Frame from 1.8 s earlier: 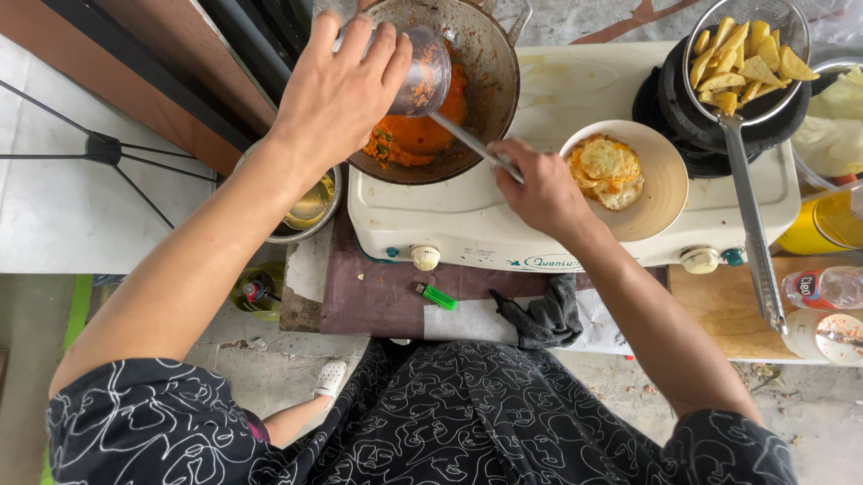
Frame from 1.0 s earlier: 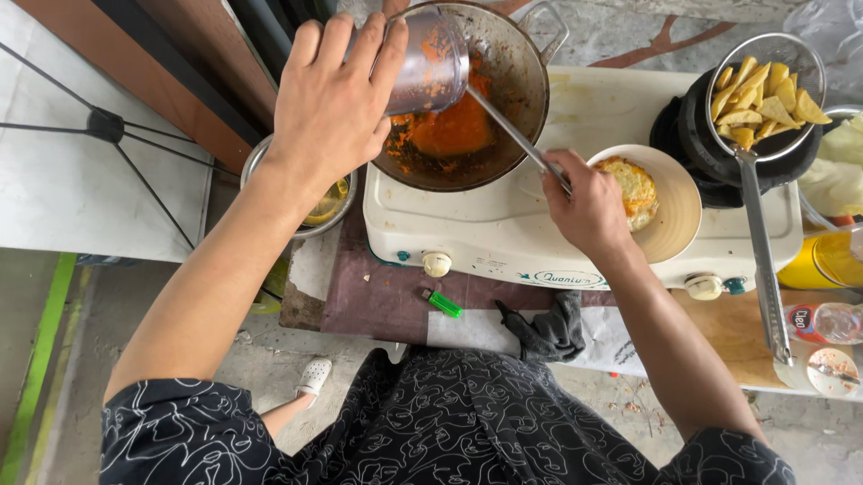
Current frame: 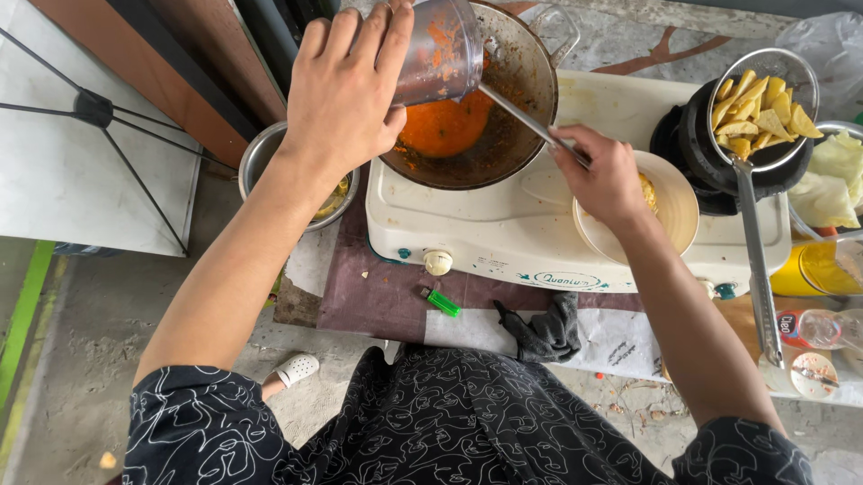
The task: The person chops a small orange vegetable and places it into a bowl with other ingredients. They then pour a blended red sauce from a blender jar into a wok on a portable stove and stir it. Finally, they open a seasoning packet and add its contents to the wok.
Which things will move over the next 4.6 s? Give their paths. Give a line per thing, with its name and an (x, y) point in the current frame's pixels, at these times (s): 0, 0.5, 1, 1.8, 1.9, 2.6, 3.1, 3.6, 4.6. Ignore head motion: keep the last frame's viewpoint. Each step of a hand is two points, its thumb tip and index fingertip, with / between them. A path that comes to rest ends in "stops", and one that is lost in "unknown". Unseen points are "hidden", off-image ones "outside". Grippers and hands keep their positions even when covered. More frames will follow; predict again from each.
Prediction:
clear plastic blender jar: (431, 54) (423, 64) (426, 75) (431, 74) (430, 75) (411, 57) (396, 40) (391, 35) (388, 46)
long metal spatula: (510, 108) (589, 168) (536, 162) (553, 159) stops
dark grey cloth: (543, 330) (543, 330) (543, 330) (543, 330) (543, 330) (543, 330) (552, 329) (782, 146) (574, 39)
left hand: (391, 105)/(394, 8) (384, 113)/(395, 15) (390, 124)/(417, 32) (409, 119)/(410, 31) (409, 127)/(412, 39) (406, 108)/(379, 21) (399, 92)/(360, 9) (395, 93)/(351, 7) (398, 106)/(341, 20)
right hand: (554, 152)/(555, 132) (660, 211)/(657, 187) (567, 225)/(563, 202) (601, 179)/(593, 170) (601, 169)/(595, 161) (591, 322)/(586, 305) (568, 345)/(566, 332) (820, 180)/(855, 128) (566, 39)/(574, 18)

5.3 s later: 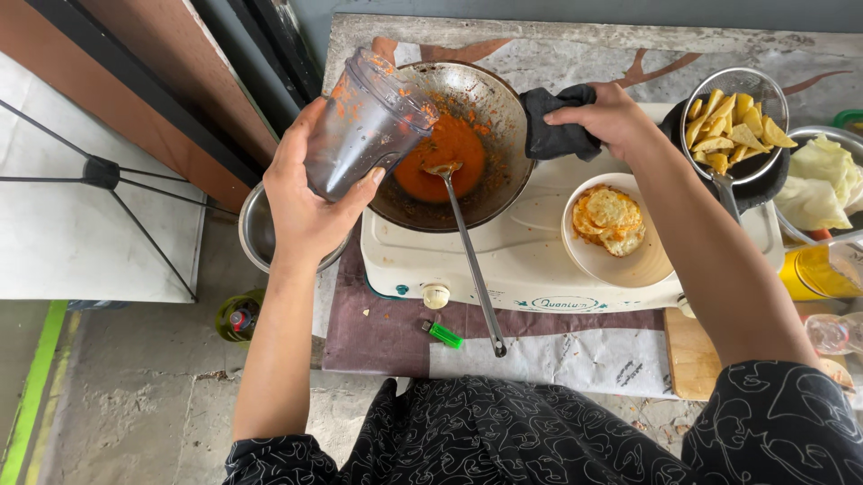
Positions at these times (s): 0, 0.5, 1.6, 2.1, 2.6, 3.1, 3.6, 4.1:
clear plastic blender jar: (364, 124) (355, 108) (311, 141) (275, 267) (262, 313) (291, 306) (295, 322) (300, 311)
long metal spatula: (468, 249) (468, 249) (473, 170) (459, 168) (443, 166) (452, 129) (572, 146) (469, 139)
dark grey cloth: (558, 121) (632, 201) (537, 338) stops
metal wok with two handles: (446, 147) (427, 141) stops
left hand: (376, 173)/(320, 102) (365, 153)/(318, 89) (267, 151)/(275, 133) (231, 290)/(249, 266) (224, 337)/(239, 313) (255, 327)/(267, 306) (259, 341)/(271, 321) (272, 347)/(283, 310)
right hand: (553, 120)/(560, 109) (637, 211)/(652, 170) (518, 207)/(522, 189) (514, 211)/(513, 191) (509, 207)/(508, 188) (511, 171)/(504, 148) (679, 154)/(654, 128) (529, 181)/(525, 159)

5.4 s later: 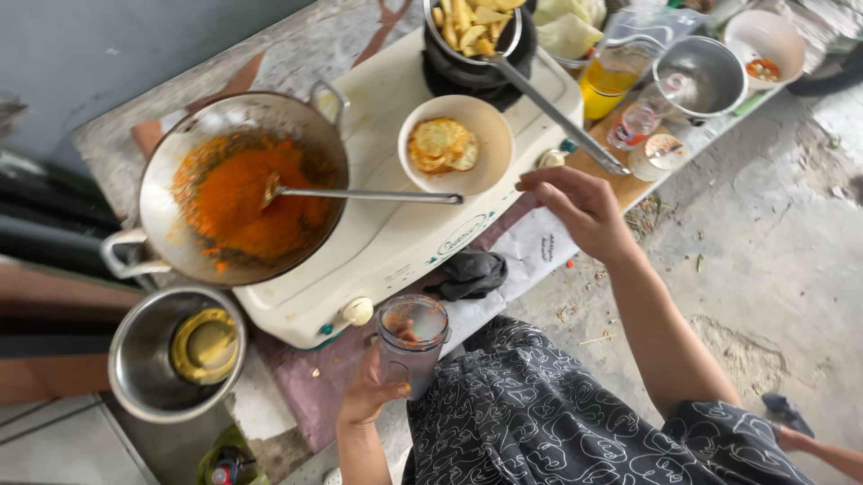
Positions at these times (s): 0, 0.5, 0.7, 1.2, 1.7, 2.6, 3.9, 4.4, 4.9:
clear plastic blender jar: (410, 344) (541, 266) (579, 233) (572, 241) (615, 218) (660, 214) (606, 238) (594, 228) (589, 230)
clear water bottle with red label: (642, 116) (642, 116) (649, 104) (746, 70) (717, 149) (703, 160) (627, 164) (606, 158) (603, 165)
left hand: (411, 391)/(405, 326) (562, 300)/(529, 248) (605, 266)/(555, 218) (566, 263)/(555, 234) (655, 260)/(583, 197) (680, 256)/(639, 186) (641, 254)/(573, 221) (623, 243)/(568, 216) (623, 245)/(565, 221)
right hand: (542, 188)/(525, 178) (664, 113)/(708, 75) (629, 110)/(662, 73) (736, 76)/(746, 35) (725, 183)/(679, 140) (741, 179)/(681, 137) (608, 177)/(623, 136) (583, 175)/(604, 136) (612, 198)/(635, 149)

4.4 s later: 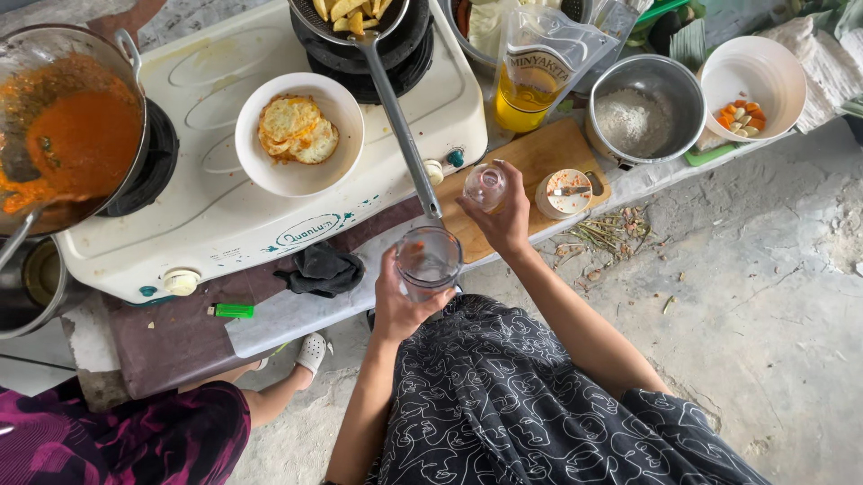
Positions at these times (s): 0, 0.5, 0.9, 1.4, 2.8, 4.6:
clear plastic blender jar: (427, 263) (418, 264) (396, 269) (357, 274) (191, 99) hidden
clear water bottle with red label: (485, 187) (476, 204) stops
left hand: (451, 288)/(406, 241) (445, 291)/(399, 246) (435, 285)/(372, 256) (303, 326)/(294, 316) (271, 392)/(288, 402) (276, 383)/(292, 395)
right hand: (460, 198)/(496, 162) (485, 233)/(523, 186) (422, 322)/(442, 243) (371, 312)/(373, 232) (242, 138)/(172, 54) unknown

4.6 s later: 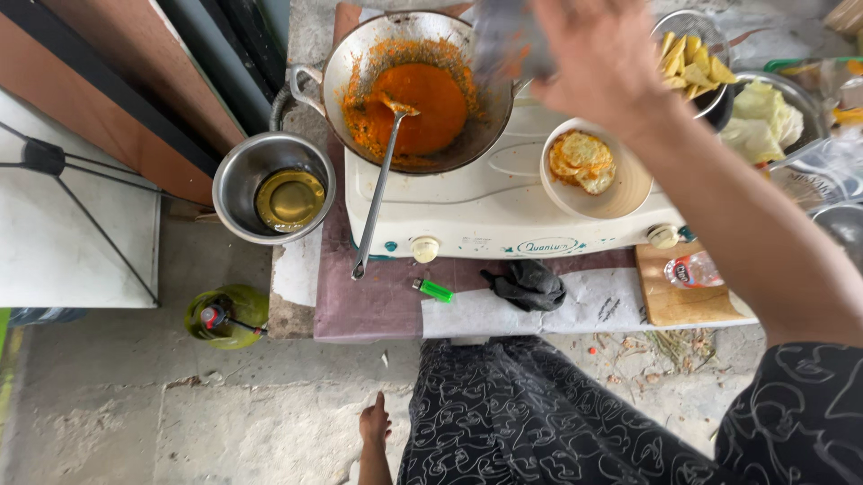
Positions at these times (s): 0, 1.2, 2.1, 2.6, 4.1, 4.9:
clear plastic blender jar: hidden (410, 345) (322, 304) (336, 300) (344, 302) (346, 300)
long metal spatula: (380, 182) (380, 182) (515, 108) (516, 77) (488, 121) (463, 89)
left hand: (383, 380)/(385, 398) (450, 371)/(402, 323) (345, 332)/(307, 285) (362, 324)/(313, 285) (372, 322)/(317, 286) (372, 321)/(318, 285)

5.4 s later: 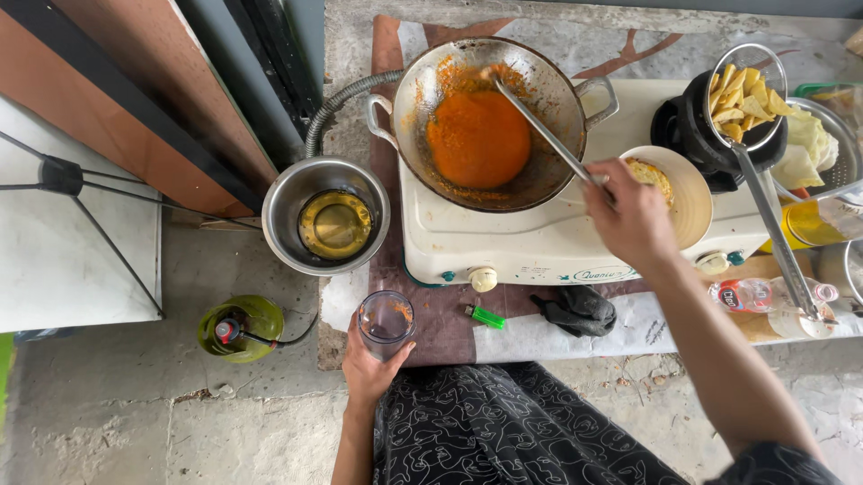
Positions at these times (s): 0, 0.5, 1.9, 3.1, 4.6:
long metal spatula: (546, 133) (563, 161) (606, 121) (611, 111) (559, 156)
right hand: (584, 188)/(588, 174) (610, 206)/(616, 193) (657, 107)/(664, 96) (668, 81)/(668, 69) (622, 180)/(628, 164)

